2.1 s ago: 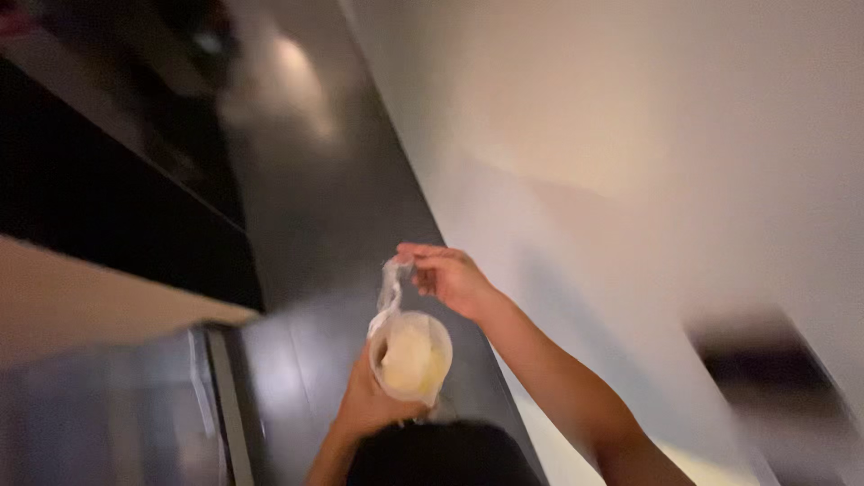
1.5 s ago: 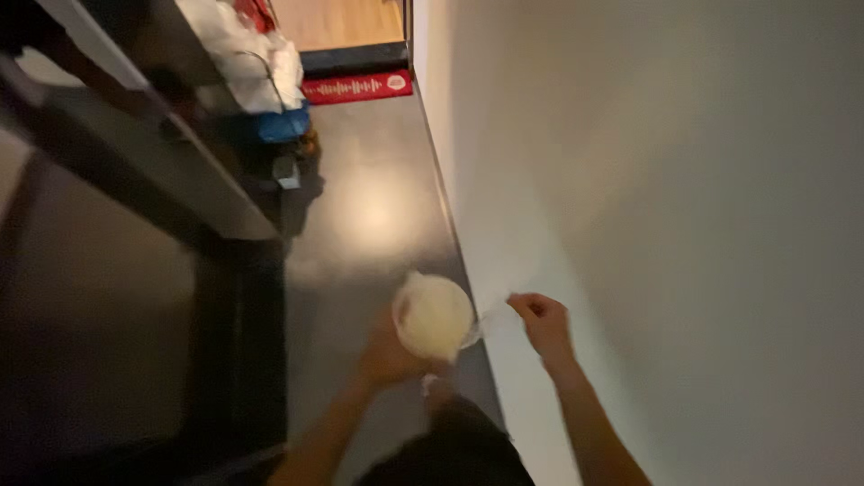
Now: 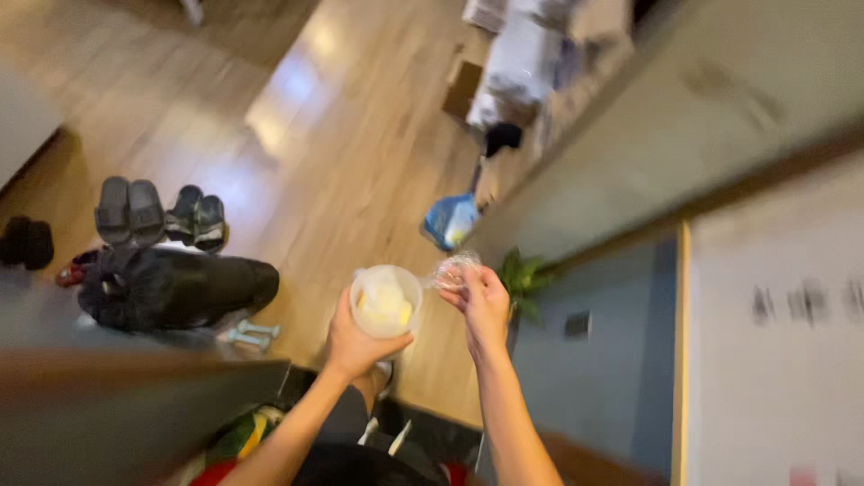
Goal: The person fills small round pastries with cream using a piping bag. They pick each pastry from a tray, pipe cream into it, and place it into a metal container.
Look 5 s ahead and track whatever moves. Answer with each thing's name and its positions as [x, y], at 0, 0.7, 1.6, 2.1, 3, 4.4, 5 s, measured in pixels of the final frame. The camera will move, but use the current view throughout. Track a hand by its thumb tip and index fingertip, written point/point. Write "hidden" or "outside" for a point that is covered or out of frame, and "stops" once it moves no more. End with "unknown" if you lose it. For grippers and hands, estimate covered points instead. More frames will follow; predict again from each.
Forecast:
clear plastic measuring cup: [385, 304] [311, 163] [43, 92] outside outside outside outside
cream-filled piping bag: [385, 301] [319, 172] [77, 111] outside outside outside outside
piece of clear plastic wrap: [454, 273] [441, 73] [163, 76] [42, 83] hidden hidden hidden
left hand: [406, 343]/[368, 288] [359, 173]/[297, 182] [116, 100]/[52, 114] [9, 103]/outside outside outside outside
right hand: [473, 277]/[465, 278] [437, 63]/[440, 70] [157, 61]/[162, 67] [31, 69]/[32, 76] [41, 35]/[44, 36] outside outside

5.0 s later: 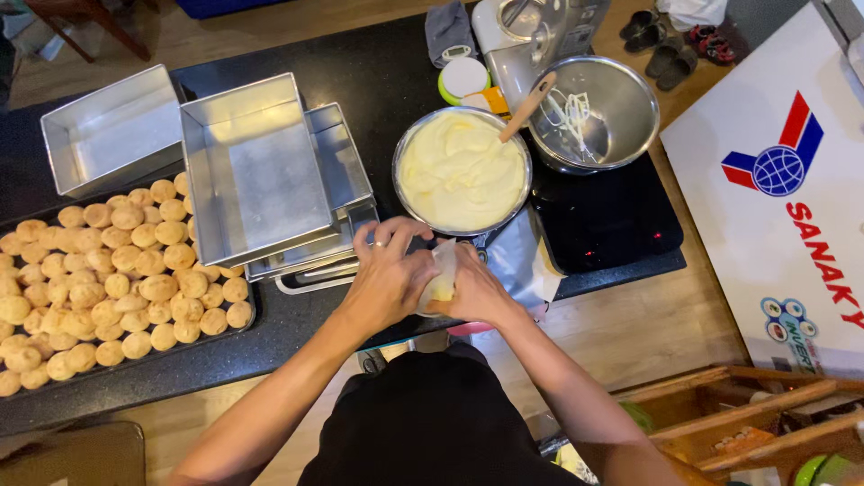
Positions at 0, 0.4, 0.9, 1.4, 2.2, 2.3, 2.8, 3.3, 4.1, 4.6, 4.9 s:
clear plastic measuring cup: [432, 300] [432, 300] [432, 300] [432, 300] [432, 300] [432, 300] [444, 286] [426, 277] [426, 277] [426, 277] [425, 284]
cream-filled piping bag: [439, 274] [434, 269] [420, 248] [443, 274] [497, 262] [508, 256] [539, 253] [502, 239] [498, 238] [533, 250] [515, 244]
left hand: [430, 276]/[428, 268] [433, 267]/[428, 257] [391, 210]/[381, 201] [496, 219]/[478, 199] [505, 275]/[530, 269] [516, 253]/[520, 261] [440, 321]/[427, 244] [433, 316]/[382, 252] [485, 279]/[514, 239] [401, 291]/[381, 255] [420, 336]/[380, 293]
right hand: [426, 309]/[427, 261] [416, 270]/[411, 246] [444, 203]/[428, 187] [458, 226]/[441, 196] [541, 177]/[486, 206] [555, 168]/[516, 210] [604, 199]/[592, 234] [572, 205]/[556, 219] [572, 199]/[525, 174] [627, 213]/[589, 234] [606, 208]/[569, 230]

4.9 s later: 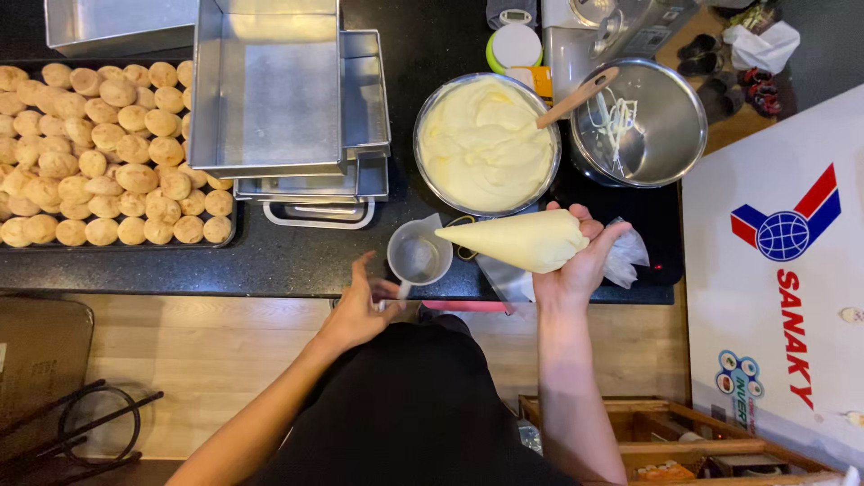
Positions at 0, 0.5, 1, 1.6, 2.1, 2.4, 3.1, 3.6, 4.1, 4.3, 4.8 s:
cream-filled piping bag: [524, 240] [521, 247] [524, 243] [441, 189] [401, 179] [405, 163] [428, 155] [368, 144] [332, 159] [346, 163] [367, 166]
small round pastry: hidden hidden hidden hidden hidden hidden [137, 209] [145, 175] [170, 165] [174, 162] [222, 168]
left hand: [401, 305]/[371, 251] [424, 282]/[395, 207] [398, 291]/[341, 232] [196, 232]/[178, 219] [207, 227]/[196, 215] [200, 226]/[188, 218] [156, 208]/[144, 199] [136, 187]/[128, 168] [145, 172]/[167, 135] [150, 180]/[180, 139] [211, 189]/[224, 146]
right hand: [629, 229]/[585, 242] [622, 233]/[585, 258] [607, 233]/[580, 237] [502, 163]/[484, 173] [455, 145]/[434, 161] [463, 122]/[445, 137] [488, 118]/[469, 133] [441, 93]/[413, 103] [461, 111]/[400, 168] [485, 122]/[416, 177] [504, 111]/[439, 183]

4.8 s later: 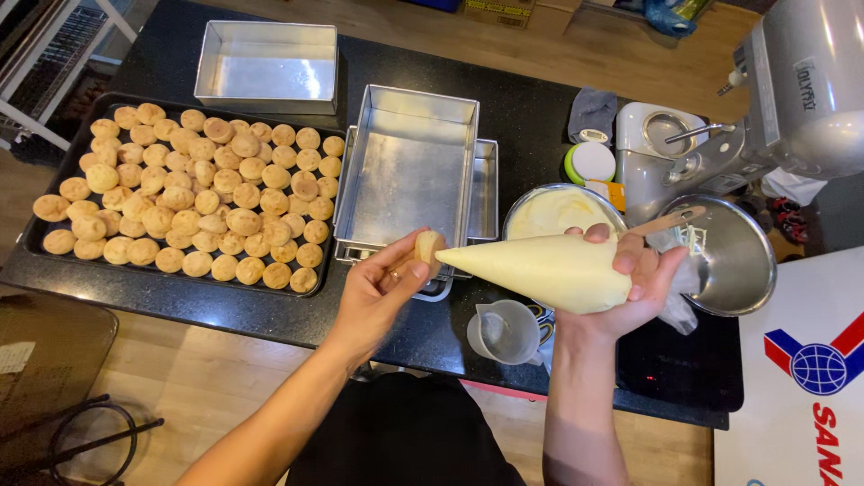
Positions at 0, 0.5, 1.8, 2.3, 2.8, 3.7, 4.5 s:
cream-filled piping bag: [547, 270] [562, 271] [560, 264] [564, 271] [564, 264] [560, 265] [624, 274]
small round pastry: [429, 250] [441, 251] [447, 248] [450, 253] [451, 253] [449, 256] [456, 239]
left hand: [424, 269]/[428, 230] [443, 272]/[442, 234] [454, 266]/[452, 231] [454, 272]/[452, 234] [455, 275]/[451, 230] [459, 276]/[457, 233] [448, 221]/[443, 210]
right hand: [691, 257]/[630, 304] [714, 246]/[648, 299] [706, 250]/[649, 285] [698, 244]/[652, 283] [691, 252]/[648, 273] [678, 247]/[647, 271] [713, 292]/[698, 258]

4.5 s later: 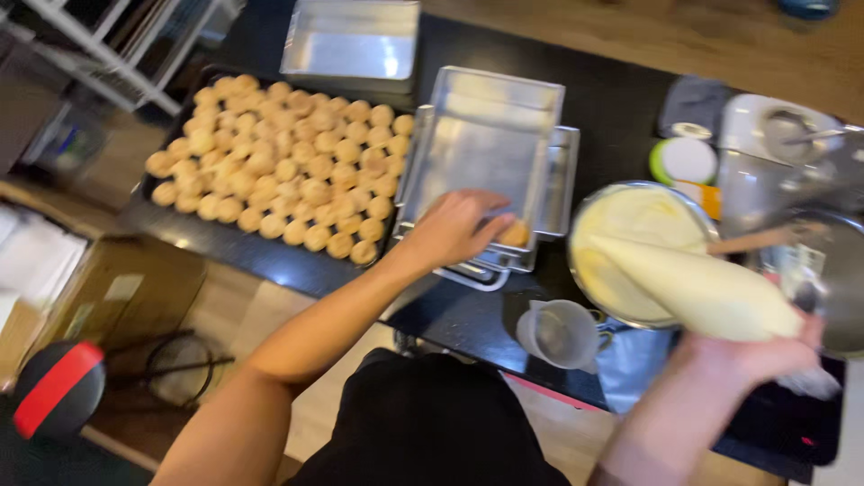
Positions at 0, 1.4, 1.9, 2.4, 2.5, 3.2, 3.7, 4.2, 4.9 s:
cream-filled piping bag: [702, 290] [593, 260] [595, 260] [605, 266] [610, 267] [599, 263] [600, 258] stops
small round pastry: hidden [400, 207] [466, 227] [477, 235] [478, 235] [477, 235] [478, 234] [482, 232] [485, 229]
left hand: [505, 213]/[501, 201] [377, 213]/[382, 195] [445, 241]/[458, 206] [475, 253]/[476, 211] [476, 254]/[477, 213] [477, 252]/[479, 213] [479, 249]/[481, 212] [479, 247]/[481, 212] [494, 249]/[496, 210]
right hand: [816, 326]/[802, 284] [697, 250]/[682, 248] [785, 288]/[698, 300] [837, 268]/[721, 304] [840, 266]/[724, 304] [810, 251]/[713, 298] [797, 251]/[714, 286] [791, 240]/[713, 284] [740, 255]/[702, 274]

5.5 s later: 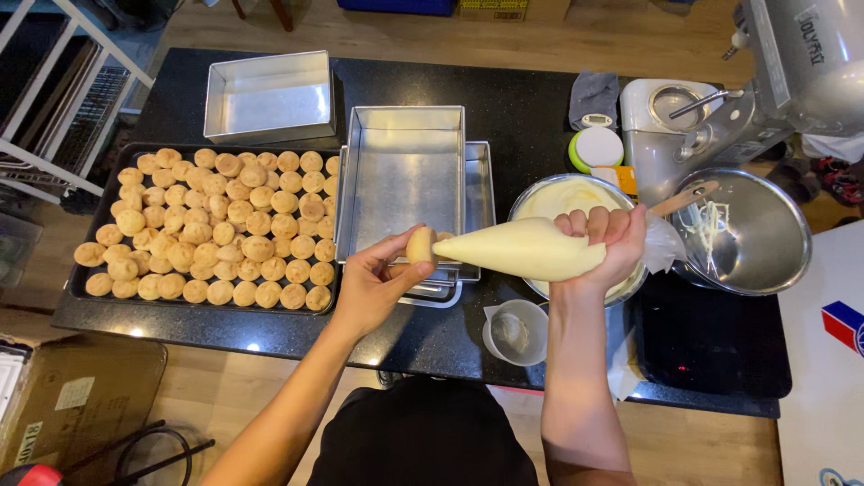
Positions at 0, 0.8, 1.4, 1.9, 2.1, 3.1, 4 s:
cream-filled piping bag: [527, 248] [528, 245] [527, 242] [570, 250] [608, 253] [621, 245] [572, 238]
small round pastry: hidden hidden hidden hidden hidden [241, 216] [255, 174]
left hand: [427, 268]/[424, 229] [434, 267]/[429, 224] [428, 263]/[422, 214] [413, 248]/[421, 233] [344, 187]/[351, 170] [279, 222]/[259, 210] [258, 172]/[252, 164]
right hand: [647, 206]/[613, 245] [639, 221]/[613, 247] [637, 226]/[614, 248] [672, 251]/[646, 236] [689, 263]/[672, 232] [675, 235]/[663, 226] [631, 222]/[629, 223]

